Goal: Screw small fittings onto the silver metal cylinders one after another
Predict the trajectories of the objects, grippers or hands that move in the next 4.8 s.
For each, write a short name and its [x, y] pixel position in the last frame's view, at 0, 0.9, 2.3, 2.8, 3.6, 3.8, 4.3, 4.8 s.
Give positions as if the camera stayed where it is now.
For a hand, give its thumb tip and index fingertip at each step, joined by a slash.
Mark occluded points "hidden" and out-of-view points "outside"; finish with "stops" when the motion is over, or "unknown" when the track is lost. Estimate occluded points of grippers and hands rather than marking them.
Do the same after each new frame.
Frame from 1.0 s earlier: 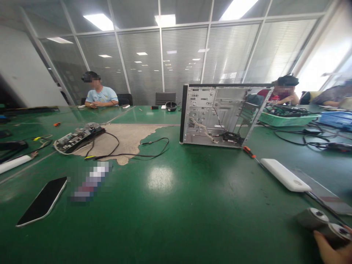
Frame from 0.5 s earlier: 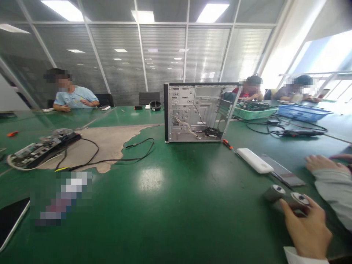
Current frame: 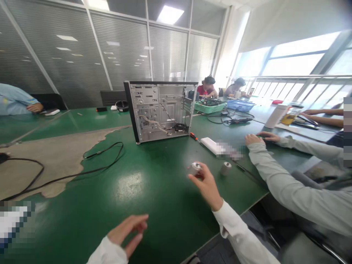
silver metal cylinder: [194, 169] [142, 173] [143, 174] stops
small dark metal fitting: [196, 166] [142, 170] [143, 171] [147, 172] [153, 173] stops
left hand: [143, 225]/[147, 208] [145, 179]/[144, 170] [147, 180]/[146, 172] stops
right hand: [191, 176]/[195, 164] [145, 179]/[145, 167] [145, 172]/[142, 170] [145, 171]/[142, 170] [155, 174]/[154, 173] [158, 176]/[155, 170] stops

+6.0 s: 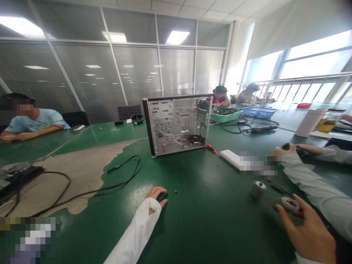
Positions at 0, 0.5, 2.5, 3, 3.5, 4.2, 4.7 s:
silver metal cylinder: [288, 206] [279, 205] stops
silver metal cylinder: [258, 190] [258, 190] [258, 190] [258, 190] [258, 190] [258, 189] [183, 194]
small dark metal fitting: [176, 191] [176, 191] hidden hidden hidden hidden [282, 199]
left hand: [166, 200]/[166, 193] [165, 200]/[166, 194] [163, 201]/[166, 193] [163, 201]/[166, 194] [163, 201]/[166, 194] [162, 201]/[165, 194] [167, 210]/[168, 193]
right hand: [277, 208]/[294, 194] [237, 206]/[236, 191] unknown

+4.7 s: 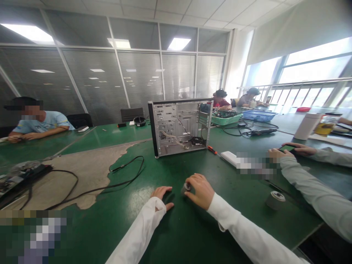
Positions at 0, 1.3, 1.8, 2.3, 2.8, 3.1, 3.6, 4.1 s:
silver metal cylinder: [186, 189] [168, 189] stops
left hand: [171, 205]/[171, 189] [169, 197]/[167, 188] stops
right hand: [187, 193]/[187, 185] [180, 196]/[175, 192] [180, 196]/[175, 193] [180, 196]/[175, 192] [180, 196]/[175, 192] [179, 191]/[174, 187] [175, 196]/[167, 187] [174, 196]/[166, 185]

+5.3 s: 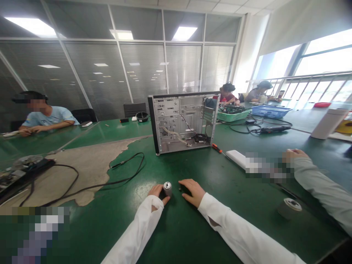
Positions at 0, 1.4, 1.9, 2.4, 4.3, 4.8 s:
silver metal cylinder: [168, 189] [168, 189] [220, 201] [300, 220] stops
small dark metal fitting: [180, 188] [180, 188] [180, 188] [180, 188] [303, 211] hidden
right hand: [185, 195]/[179, 183] [169, 195]/[166, 183] unknown

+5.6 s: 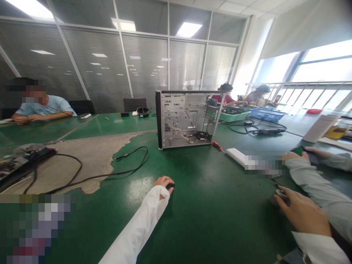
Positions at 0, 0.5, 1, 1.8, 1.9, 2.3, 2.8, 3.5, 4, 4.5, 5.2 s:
silver metal cylinder: [279, 197] [265, 181] [175, 181] stops
small dark metal fitting: [282, 192] [268, 176] [176, 179] [175, 178] [175, 178] [175, 178] [175, 180] [175, 179] hidden hidden [183, 182]
right hand: [277, 196]/[281, 189] [260, 182]/[266, 172] [177, 188]/[174, 173] [178, 191]/[174, 176] [178, 191]/[174, 177] [179, 191]/[174, 177] [179, 191]/[174, 179] [182, 186]/[177, 174] [182, 186]/[176, 181] [183, 186]/[175, 179] [189, 192]/[182, 184]

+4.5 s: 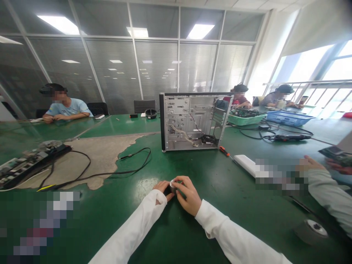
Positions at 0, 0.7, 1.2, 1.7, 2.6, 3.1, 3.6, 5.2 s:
right hand: [180, 192]/[172, 184] [187, 200]/[180, 189] [186, 199]/[180, 189] [186, 199]/[180, 189] [186, 198]/[180, 188] [185, 196]/[180, 183] [173, 192]/[171, 179] unknown

